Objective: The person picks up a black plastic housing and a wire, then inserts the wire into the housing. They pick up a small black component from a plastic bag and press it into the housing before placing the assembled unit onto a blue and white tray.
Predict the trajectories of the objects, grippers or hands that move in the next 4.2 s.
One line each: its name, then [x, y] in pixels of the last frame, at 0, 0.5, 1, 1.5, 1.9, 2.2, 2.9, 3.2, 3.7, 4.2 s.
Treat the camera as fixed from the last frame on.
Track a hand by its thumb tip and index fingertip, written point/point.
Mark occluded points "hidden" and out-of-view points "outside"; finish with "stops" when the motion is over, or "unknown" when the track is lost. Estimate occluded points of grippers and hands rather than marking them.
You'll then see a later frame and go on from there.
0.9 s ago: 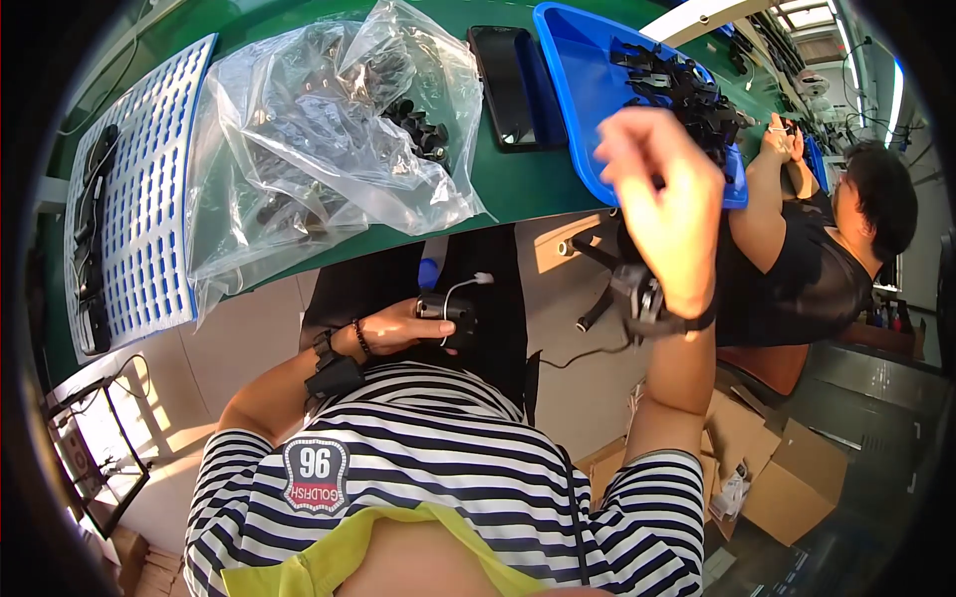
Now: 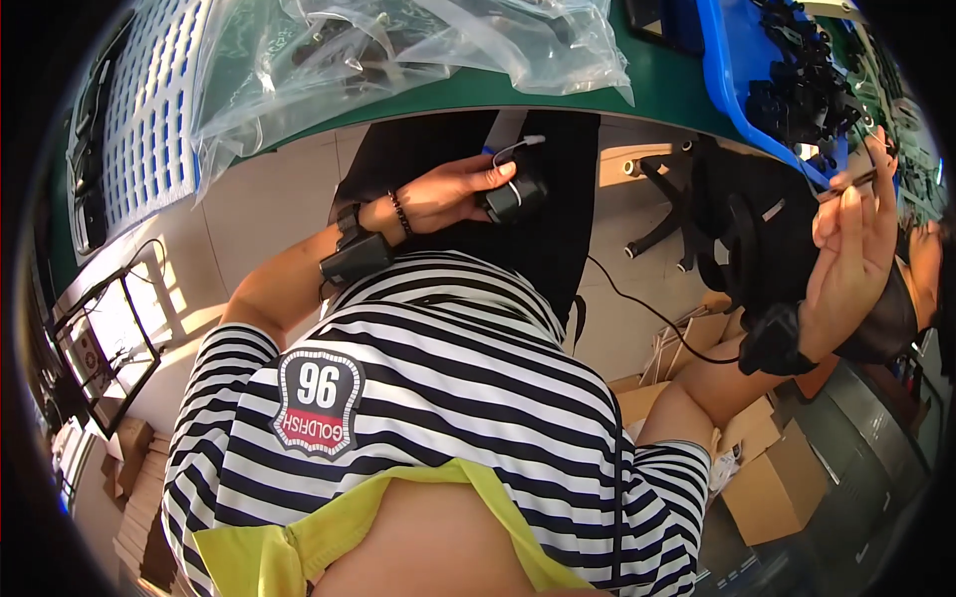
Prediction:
black plastic housing with white wire: [514, 191] [523, 182] [521, 181] [503, 186] [504, 181] [493, 186] [498, 187] stops
small black plastic clip: [862, 179] [562, 203] [552, 185] [527, 194] hidden hidden hidden hidden hidden hidden
black smartphone: [662, 12] [662, 12] [662, 12] [662, 12] [662, 12] outside outside outside stops
left hand: [509, 170]/[522, 174] [518, 174]/[526, 158] [513, 176]/[519, 159] [507, 171]/[514, 162] [512, 186]/[518, 177] [499, 183]/[506, 175] [505, 180]/[509, 173] [511, 179]/[514, 173] [517, 184]/[512, 186] [517, 196]/[518, 187]
right hand: [847, 182]/[858, 137] [572, 241]/[566, 217] [551, 207]/[546, 200] [533, 200]/[548, 200] [655, 13]/outside outside outside outside [497, 13]/outside [513, 8]/outside

